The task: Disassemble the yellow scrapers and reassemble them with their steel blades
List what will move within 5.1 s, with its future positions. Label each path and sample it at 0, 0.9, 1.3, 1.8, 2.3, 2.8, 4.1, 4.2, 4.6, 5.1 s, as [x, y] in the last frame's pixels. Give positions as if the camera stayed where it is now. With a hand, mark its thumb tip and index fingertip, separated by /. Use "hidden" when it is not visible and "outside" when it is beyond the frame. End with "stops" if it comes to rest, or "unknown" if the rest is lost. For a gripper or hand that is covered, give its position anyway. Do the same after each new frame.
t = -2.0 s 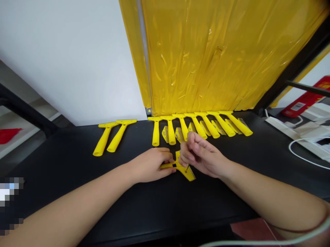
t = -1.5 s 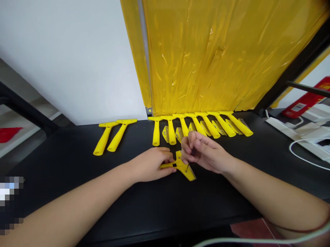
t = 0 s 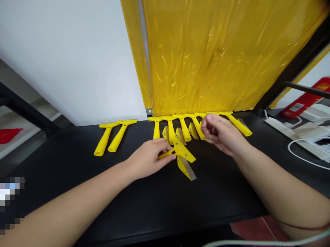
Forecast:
yellow scraper handle: [168, 154] [167, 150] [165, 149] [159, 142] [169, 160] [171, 164] [165, 164] [169, 163] [187, 148] [196, 128]
small dark red screwdriver: [212, 130] [197, 143] [200, 140] [193, 151] [196, 145] [194, 148] [192, 156] [192, 157] hidden hidden
left hand: [175, 157]/[169, 157] [173, 152]/[167, 152] [170, 151]/[164, 152] [165, 145]/[158, 146] [177, 166]/[168, 163] [178, 169]/[170, 166] [175, 140]/[169, 149] [177, 140]/[171, 149] [176, 146]/[176, 149] [180, 171]/[189, 173]
right hand: [205, 116]/[205, 127] [182, 152]/[182, 148] [186, 148]/[186, 147] [182, 160]/[183, 159] [182, 151]/[180, 145] [180, 156]/[179, 155] [176, 166]/[174, 160] [174, 171]/[173, 162] [181, 156]/[184, 153] [191, 133]/[196, 133]

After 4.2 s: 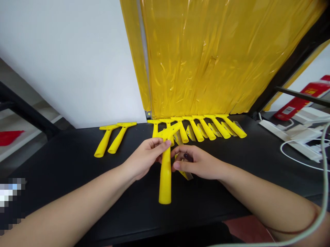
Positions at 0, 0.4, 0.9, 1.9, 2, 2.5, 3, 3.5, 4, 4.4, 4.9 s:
yellow scraper handle: [166, 163] [183, 149] [192, 130] [190, 132] [190, 132] [188, 135] [185, 138] [180, 141] [158, 129] [133, 133] [140, 134]
steel blade with yellow clamp plate: [186, 174] [186, 174] [182, 168] [145, 153] [145, 147] [147, 138] stops
small dark red screwdriver: [188, 157] hidden hidden hidden hidden hidden hidden hidden [189, 143] [192, 144] [193, 143]
left hand: [174, 141]/[169, 150] [173, 147]/[174, 150] [177, 171]/[186, 173] [141, 152]/[145, 155] [142, 147]/[144, 150] [144, 138]/[148, 142] [146, 138]/[150, 140] [170, 150]/[171, 146] [159, 144]/[155, 131] [137, 139]/[132, 129] [140, 140]/[140, 133]
right hand: [171, 170]/[170, 162] [177, 156]/[181, 154] [187, 135]/[192, 135] [186, 138]/[191, 139] [186, 139]/[191, 139] [183, 140]/[192, 142] [182, 144]/[188, 145] [177, 148]/[178, 148] [176, 149]/[176, 144] [179, 148]/[179, 146] [180, 148]/[180, 147]

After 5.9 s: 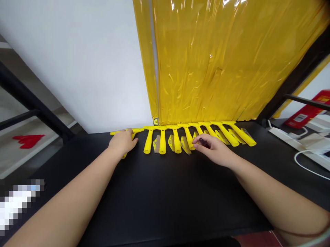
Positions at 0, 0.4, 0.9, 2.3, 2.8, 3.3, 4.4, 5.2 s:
small dark red screwdriver: [203, 143] [203, 136] [201, 147] [191, 159] [190, 163] [189, 161] [192, 161] [191, 159]
yellow scraper handle: [128, 142] [124, 141] [178, 172] [173, 181] [177, 208] [178, 195] [173, 192] [173, 185]
left hand: [137, 138]/[132, 133] [134, 135]/[128, 127] [169, 178]/[190, 178] [177, 181]/[191, 185] [176, 182]/[193, 184] stops
right hand: [193, 145]/[193, 145] [198, 138]/[193, 137] [201, 139]/[203, 131] [193, 152]/[194, 150] [191, 145]/[194, 153] [190, 140]/[192, 154] [197, 144]/[195, 153] [195, 144]/[196, 151]

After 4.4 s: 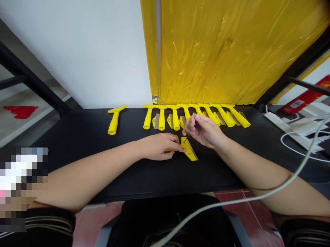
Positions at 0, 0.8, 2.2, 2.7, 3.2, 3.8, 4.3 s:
small dark red screwdriver: [190, 132] [188, 131] [191, 127] [195, 126] [201, 123] [200, 125] [197, 130]
right hand: [196, 116]/[193, 125] [194, 117]/[194, 125] [197, 111]/[195, 123] [200, 108]/[196, 122] [207, 108]/[204, 120] [208, 117]/[211, 122] [201, 124]/[202, 126]

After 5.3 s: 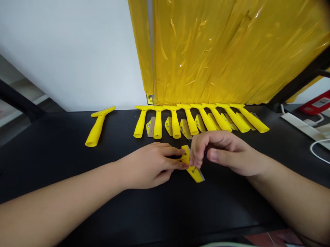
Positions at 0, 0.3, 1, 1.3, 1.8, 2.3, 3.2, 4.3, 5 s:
small dark red screwdriver: [201, 158] [201, 158] [204, 154] [201, 156] [203, 150] [203, 151] [224, 127] [201, 155] [201, 159]
yellow scraper handle: [175, 162] [176, 160] [175, 160] [173, 160] [174, 160] [176, 159] [172, 156] [170, 143] [170, 145]
left hand: [171, 168]/[190, 169] [171, 168]/[190, 167] [172, 167]/[190, 167] [172, 167]/[189, 167] [172, 166]/[189, 167] [171, 166]/[190, 166] [169, 161]/[181, 153] [168, 150]/[171, 142] [169, 150]/[172, 143]
right hand: [207, 152]/[201, 159] [213, 144]/[213, 148] [217, 126]/[214, 151] [217, 137]/[212, 148] [212, 131]/[209, 142] [211, 128]/[209, 143] [228, 99]/[221, 117] [193, 174]/[194, 160] [195, 183]/[203, 166]

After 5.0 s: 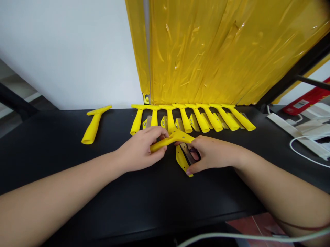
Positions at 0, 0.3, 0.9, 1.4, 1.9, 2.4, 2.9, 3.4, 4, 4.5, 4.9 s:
steel blade with yellow clamp plate: [185, 158] [184, 159] [183, 161] [186, 163] [187, 158] [184, 158] [184, 157] [184, 159] [186, 166] stops
right hand: [187, 176]/[195, 161] [186, 177]/[195, 162] [187, 181]/[185, 161] [190, 183]/[193, 162] [190, 175]/[182, 141] [187, 175]/[188, 156] [185, 173]/[184, 153] [187, 176]/[196, 160] [190, 186]/[185, 158] [188, 185]/[184, 161] [189, 182]/[177, 149]

